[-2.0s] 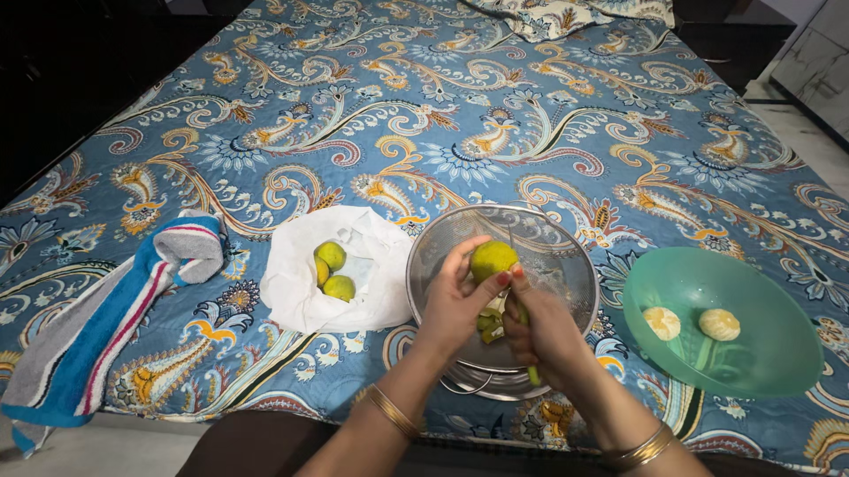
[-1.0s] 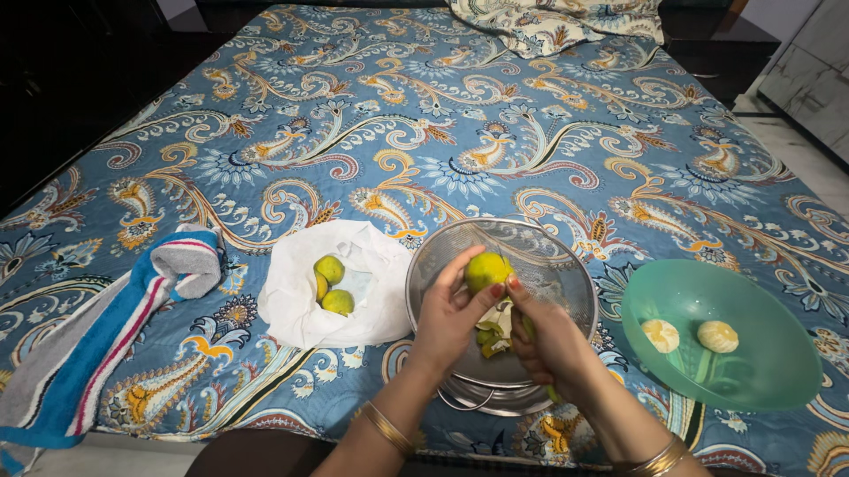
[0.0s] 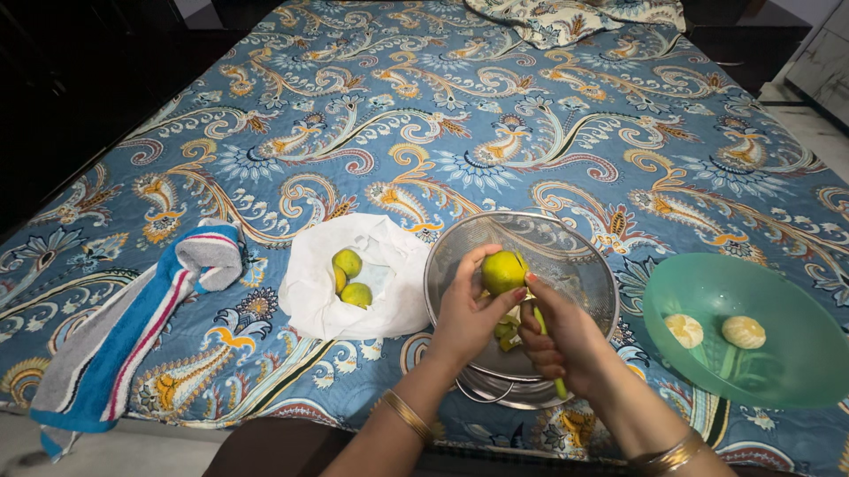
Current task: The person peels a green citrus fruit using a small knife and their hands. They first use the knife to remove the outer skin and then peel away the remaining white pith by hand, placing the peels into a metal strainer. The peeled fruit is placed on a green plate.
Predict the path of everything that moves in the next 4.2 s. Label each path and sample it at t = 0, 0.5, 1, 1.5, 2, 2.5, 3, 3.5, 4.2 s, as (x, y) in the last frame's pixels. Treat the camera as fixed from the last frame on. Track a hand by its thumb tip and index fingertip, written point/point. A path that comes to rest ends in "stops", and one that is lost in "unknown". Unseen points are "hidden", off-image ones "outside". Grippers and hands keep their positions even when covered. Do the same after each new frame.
small knife with lime-green handle: (536, 313) (535, 314) (553, 308) (542, 297) (542, 294) (531, 290) (528, 298) (534, 315) (543, 315)
left hand: (519, 293)/(499, 248) (520, 292)/(504, 248) (499, 296)/(498, 245) (485, 261)/(509, 272) (488, 261)/(511, 284) (484, 261)/(507, 275) (483, 253)/(519, 255) (515, 274)/(506, 246) (522, 285)/(514, 248)
right hand: (534, 278)/(539, 326) (534, 279)/(537, 323) (549, 273)/(555, 316) (507, 306)/(520, 319) (509, 297)/(519, 311) (515, 286)/(516, 316) (533, 274)/(551, 321) (541, 275)/(542, 323) (541, 280)/(542, 320)

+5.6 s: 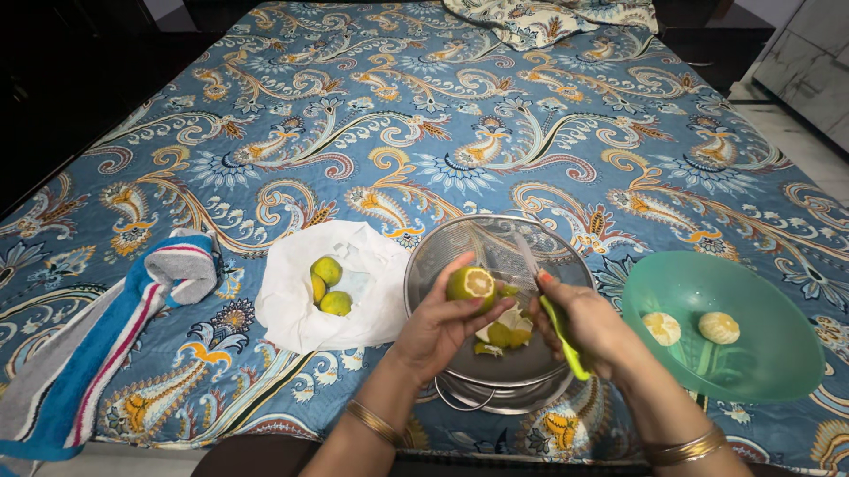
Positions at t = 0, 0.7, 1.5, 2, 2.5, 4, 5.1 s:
green citrus fruit: (472, 288) (476, 297) (480, 300) (472, 287) (470, 284) (473, 288) (487, 307)
small knife with lime-green handle: (547, 302) (566, 309) (566, 300) (553, 305) (553, 308) (553, 307) (562, 301)
left hand: (474, 300)/(471, 257) (487, 299)/(480, 279) (504, 312)/(488, 287) (495, 284)/(484, 275) (478, 270)/(472, 271) (495, 285)/(477, 274) (512, 329)/(486, 289)
right hand: (544, 278)/(533, 317) (519, 305)/(535, 298) (499, 329)/(536, 308) (493, 311)/(521, 302) (489, 306)/(527, 304) (492, 312)/(522, 312) (509, 334)/(532, 304)

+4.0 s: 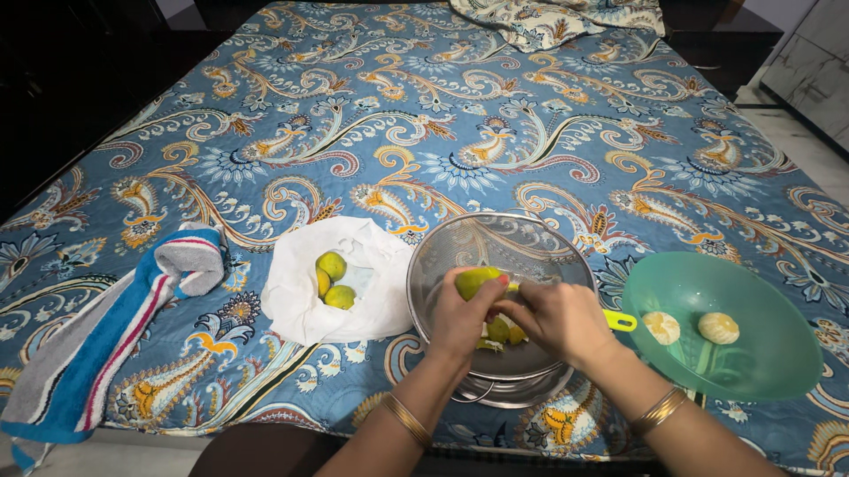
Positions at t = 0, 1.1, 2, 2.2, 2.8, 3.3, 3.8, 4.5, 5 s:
green citrus fruit: (479, 284) (492, 302) (487, 289) (491, 294) (491, 296) (483, 284) (490, 294) (488, 295) (478, 290)
left hand: (501, 281)/(482, 270) (517, 324)/(492, 285) (491, 284)/(493, 275) (516, 308)/(505, 291) (514, 308)/(505, 290) (504, 278)/(496, 278) (506, 301)/(494, 279) (508, 297)/(494, 277) (492, 282)/(472, 271)
right hand: (498, 307)/(526, 309) (514, 330)/(537, 300) (506, 309)/(544, 296) (510, 318)/(547, 296) (511, 318)/(538, 301) (504, 307)/(528, 305) (512, 318)/(548, 294) (505, 317)/(542, 303) (501, 309)/(527, 317)

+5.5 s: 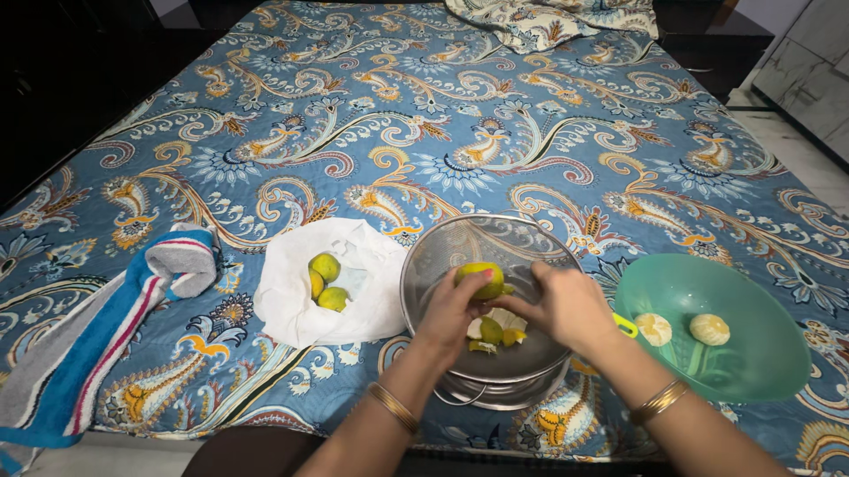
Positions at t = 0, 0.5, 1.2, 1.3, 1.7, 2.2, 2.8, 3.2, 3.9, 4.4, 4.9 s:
green citrus fruit: (479, 281) (483, 297) (473, 290) (473, 290) (475, 283) (487, 294) (490, 299) (490, 300) (476, 280) (473, 293) (472, 286)
left hand: (485, 273)/(486, 269) (508, 308)/(487, 288) (489, 280)/(476, 274) (487, 279)/(476, 275) (474, 269)/(471, 273) (512, 308)/(497, 277) (515, 320)/(503, 282) (511, 314)/(500, 283) (493, 305)/(477, 254) (481, 325)/(482, 269) (487, 317)/(482, 259)
right hand: (499, 301)/(538, 290) (498, 325)/(531, 301) (493, 312)/(520, 312) (493, 312)/(524, 314) (495, 306)/(534, 305) (508, 319)/(540, 296) (512, 323)/(542, 298) (513, 322)/(545, 301) (498, 313)/(519, 312) (501, 313)/(532, 286) (501, 304)/(523, 289)

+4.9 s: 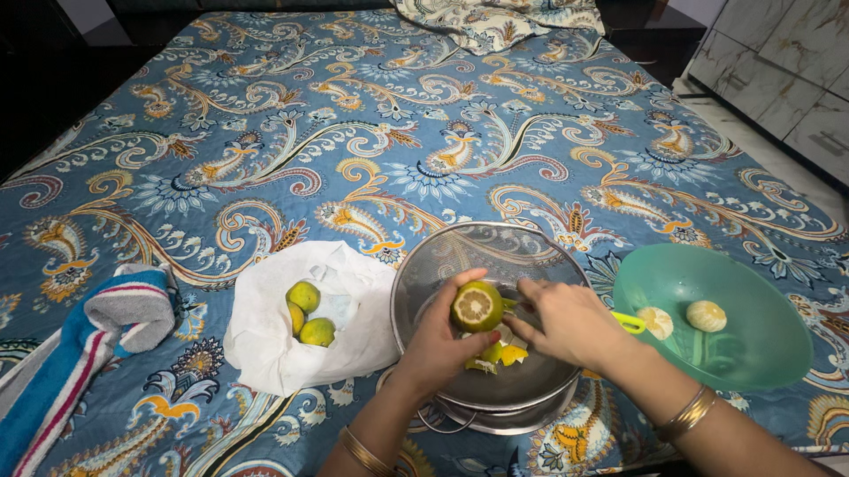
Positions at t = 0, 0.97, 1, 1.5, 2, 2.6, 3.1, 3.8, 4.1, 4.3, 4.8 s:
green citrus fruit: (478, 306) (469, 300) (470, 301) (465, 318) (469, 321) (467, 317) (456, 309) stops
small knife with lime-green handle: (565, 311) (540, 310) (545, 310) (566, 305) (561, 303) (556, 305) (550, 310) (534, 317) hidden hidden hidden
left hand: (498, 339)/(485, 274) (466, 304)/(470, 276) (467, 305)/(470, 277) (497, 331)/(483, 295) (506, 336)/(486, 307) (497, 324)/(484, 303) (471, 297)/(465, 292) (461, 296)/(459, 271) (461, 300)/(442, 276) (467, 302)/(450, 279) (476, 304)/(456, 282)
right hand: (509, 320)/(529, 300) (517, 319)/(500, 300) (520, 309)/(501, 283) (495, 335)/(527, 299) (496, 342)/(509, 303) (488, 338)/(514, 306) (481, 329)/(498, 309) (487, 326)/(501, 322) (490, 286)/(477, 290) (487, 300)/(475, 290) (479, 307)/(481, 290)

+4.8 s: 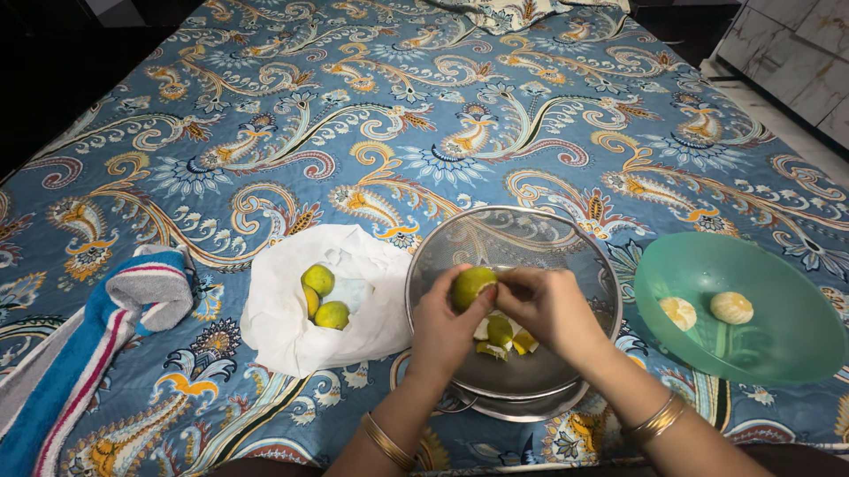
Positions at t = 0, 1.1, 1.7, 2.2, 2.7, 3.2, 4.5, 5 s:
green citrus fruit: (474, 289) (478, 288) (488, 289) (487, 286) (478, 290) (481, 293) (489, 292) (503, 299)
left hand: (494, 289)/(473, 267) (489, 289)/(478, 267) (493, 291)/(489, 266) (484, 287)/(481, 265) (482, 291)/(469, 268) (496, 295)/(481, 274) (497, 298)/(496, 277) (510, 312)/(511, 276)
right hand: (497, 292)/(499, 275) (509, 282)/(504, 277) (515, 270)/(507, 279) (525, 277)/(520, 276) (514, 291)/(503, 278) (506, 297)/(511, 288) (520, 276)/(511, 284) (531, 286)/(514, 284)

